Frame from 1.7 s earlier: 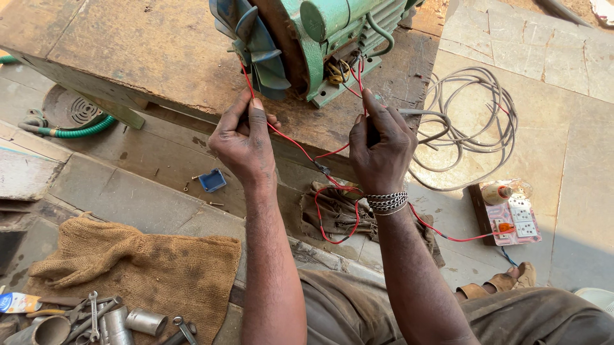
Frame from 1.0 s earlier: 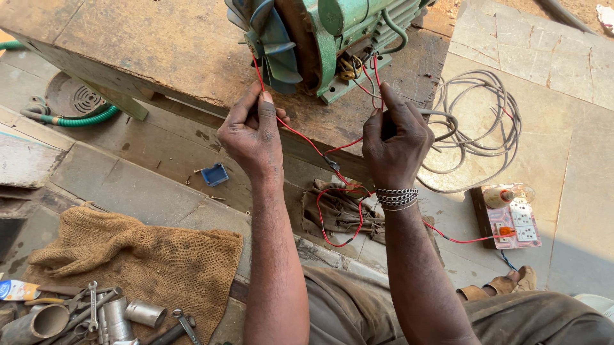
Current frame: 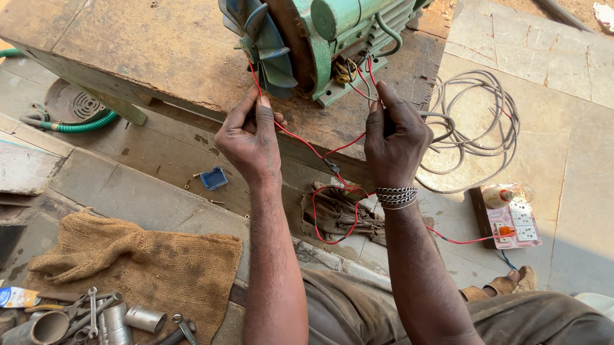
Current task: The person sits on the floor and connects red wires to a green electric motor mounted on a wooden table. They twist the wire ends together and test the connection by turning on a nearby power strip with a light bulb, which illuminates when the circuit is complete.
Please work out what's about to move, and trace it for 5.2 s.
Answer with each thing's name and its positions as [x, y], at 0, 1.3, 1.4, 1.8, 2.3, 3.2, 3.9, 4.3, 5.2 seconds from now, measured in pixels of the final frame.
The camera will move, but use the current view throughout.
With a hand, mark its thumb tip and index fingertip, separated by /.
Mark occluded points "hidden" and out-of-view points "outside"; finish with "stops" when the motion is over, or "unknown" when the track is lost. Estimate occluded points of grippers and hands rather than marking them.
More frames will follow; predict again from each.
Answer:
red test lead wire: [258, 86] [254, 87] [255, 87] [261, 106] [293, 129] [290, 75] [295, 75] stops
red test lead wire: [374, 81] [376, 83] [375, 84] [375, 84] [372, 83] [377, 80] [380, 87] [374, 88] [363, 96]
left hand: [263, 98]/[256, 85] [257, 101]/[252, 89] [258, 100]/[253, 88] [259, 118]/[258, 108] [288, 140]/[287, 129] [293, 95]/[287, 80] [299, 96]/[293, 79] stops
right hand: [377, 101]/[383, 82] [379, 96]/[383, 91] [379, 98]/[381, 93] [379, 99]/[381, 92] [378, 99]/[380, 92] [385, 94]/[386, 87] [386, 101]/[386, 94] [384, 101]/[382, 96] [373, 106]/[372, 102]

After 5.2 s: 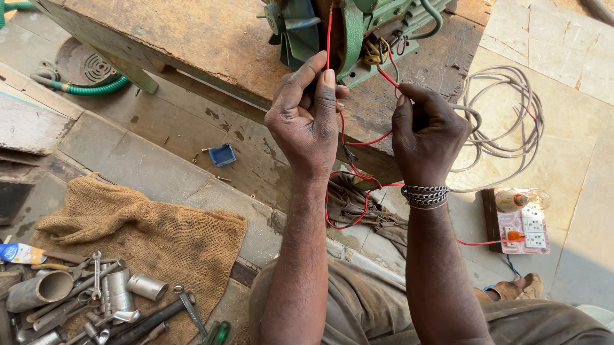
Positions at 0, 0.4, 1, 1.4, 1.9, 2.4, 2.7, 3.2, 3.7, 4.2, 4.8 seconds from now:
red test lead wire: [328, 52] [329, 53] [331, 52] [332, 54] [328, 52] [331, 52] [332, 54] [332, 52] [327, 50] [269, 59] [277, 58]
red test lead wire: [393, 83] [416, 91] [402, 69] [401, 73] [397, 73] [395, 71] [392, 72] [393, 69] [393, 73] [391, 73] [389, 76]
left hand: [328, 77]/[325, 59] [329, 75]/[326, 59] [331, 77]/[326, 59] [331, 77]/[327, 56] [330, 74]/[325, 52] [333, 76]/[326, 51] [336, 77]/[328, 52] [334, 75]/[326, 51] [328, 73]/[322, 50] [274, 78]/[267, 60] [277, 75]/[272, 58]
right hand: [402, 95]/[402, 91] [423, 104]/[422, 97] [412, 86]/[412, 78] [409, 84]/[410, 76] [405, 87]/[406, 79] [402, 88]/[403, 83] [399, 90]/[399, 84] [399, 89]/[399, 81] [398, 89]/[399, 80] [397, 92]/[397, 85] [395, 93]/[397, 85]

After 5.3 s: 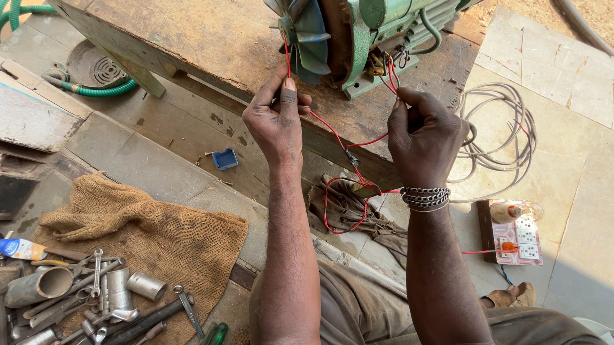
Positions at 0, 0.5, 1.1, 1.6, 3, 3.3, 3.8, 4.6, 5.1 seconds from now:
red test lead wire: [393, 85] [394, 82] [395, 82] [409, 91] [387, 93] [394, 91] [388, 90] [388, 90] [376, 112]
right hand: [399, 99]/[399, 91] [402, 95]/[401, 88] [401, 96]/[402, 90] [419, 104]/[418, 96] [396, 106]/[394, 97] [402, 101]/[401, 94] [399, 106]/[396, 97] [396, 105]/[394, 96] [388, 125]/[387, 113]

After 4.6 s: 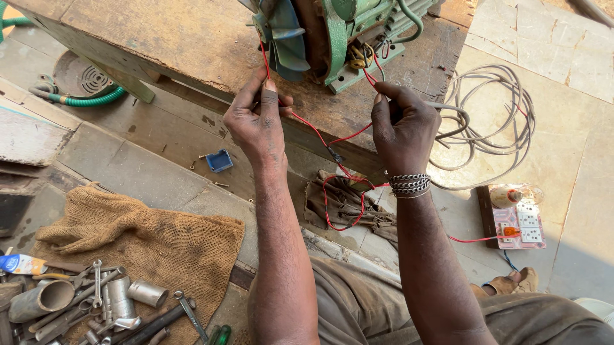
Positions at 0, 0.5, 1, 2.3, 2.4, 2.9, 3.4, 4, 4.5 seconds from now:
red test lead wire: [372, 82] [361, 105] [342, 96] [330, 91] [334, 94] [332, 89] [329, 90] [336, 87] [340, 93]
right hand: [382, 97]/[379, 88] [374, 119]/[372, 106] [346, 106]/[347, 94] [334, 103]/[341, 101] [335, 106]/[342, 103] [333, 101]/[338, 100] [329, 102]/[335, 101] [335, 94]/[342, 91] [336, 107]/[345, 85]

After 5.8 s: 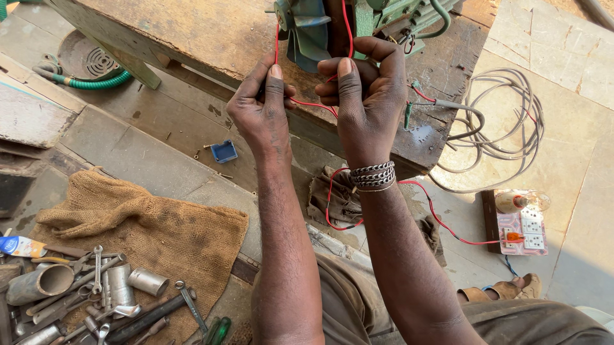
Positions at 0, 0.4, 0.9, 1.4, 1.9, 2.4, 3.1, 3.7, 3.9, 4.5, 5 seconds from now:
red test lead wire: [276, 53] [281, 54] [282, 51] [285, 51] stops
red test lead wire: [350, 48] [411, 80] [405, 47] [388, 59] [375, 65] [377, 63] [379, 63] [388, 60] [377, 72] [382, 65] [389, 63]
left hand: [275, 69]/[271, 54] [281, 70]/[277, 55] [284, 67]/[278, 51] [286, 67]/[281, 52] [289, 68]/[284, 52] stops
right hand: [345, 60]/[356, 45] [400, 95]/[398, 98] [404, 53]/[402, 68] [386, 66]/[389, 81] [376, 77]/[382, 84] [377, 74]/[381, 86] [378, 73]/[380, 82] [385, 70]/[384, 80] [377, 80]/[377, 90] [385, 78]/[381, 85] [388, 76]/[381, 87]

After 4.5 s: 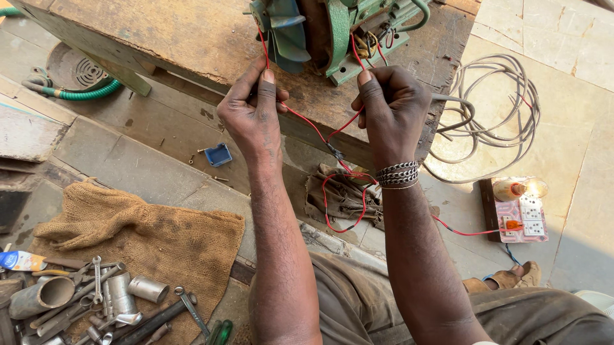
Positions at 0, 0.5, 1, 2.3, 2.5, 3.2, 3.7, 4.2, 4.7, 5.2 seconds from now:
red test lead wire: [361, 62] [366, 61] [348, 84] [366, 63] [374, 55] [349, 93] [368, 62] [410, 81] [397, 69] [396, 75]
right hand: [364, 75]/[361, 82] [366, 74]/[361, 85] [352, 91]/[354, 99] [369, 73]/[365, 77] [380, 64]/[372, 66] [357, 100]/[359, 107] [372, 77]/[371, 82] [411, 92]/[411, 89] [401, 78]/[402, 76] [404, 88]/[403, 82]

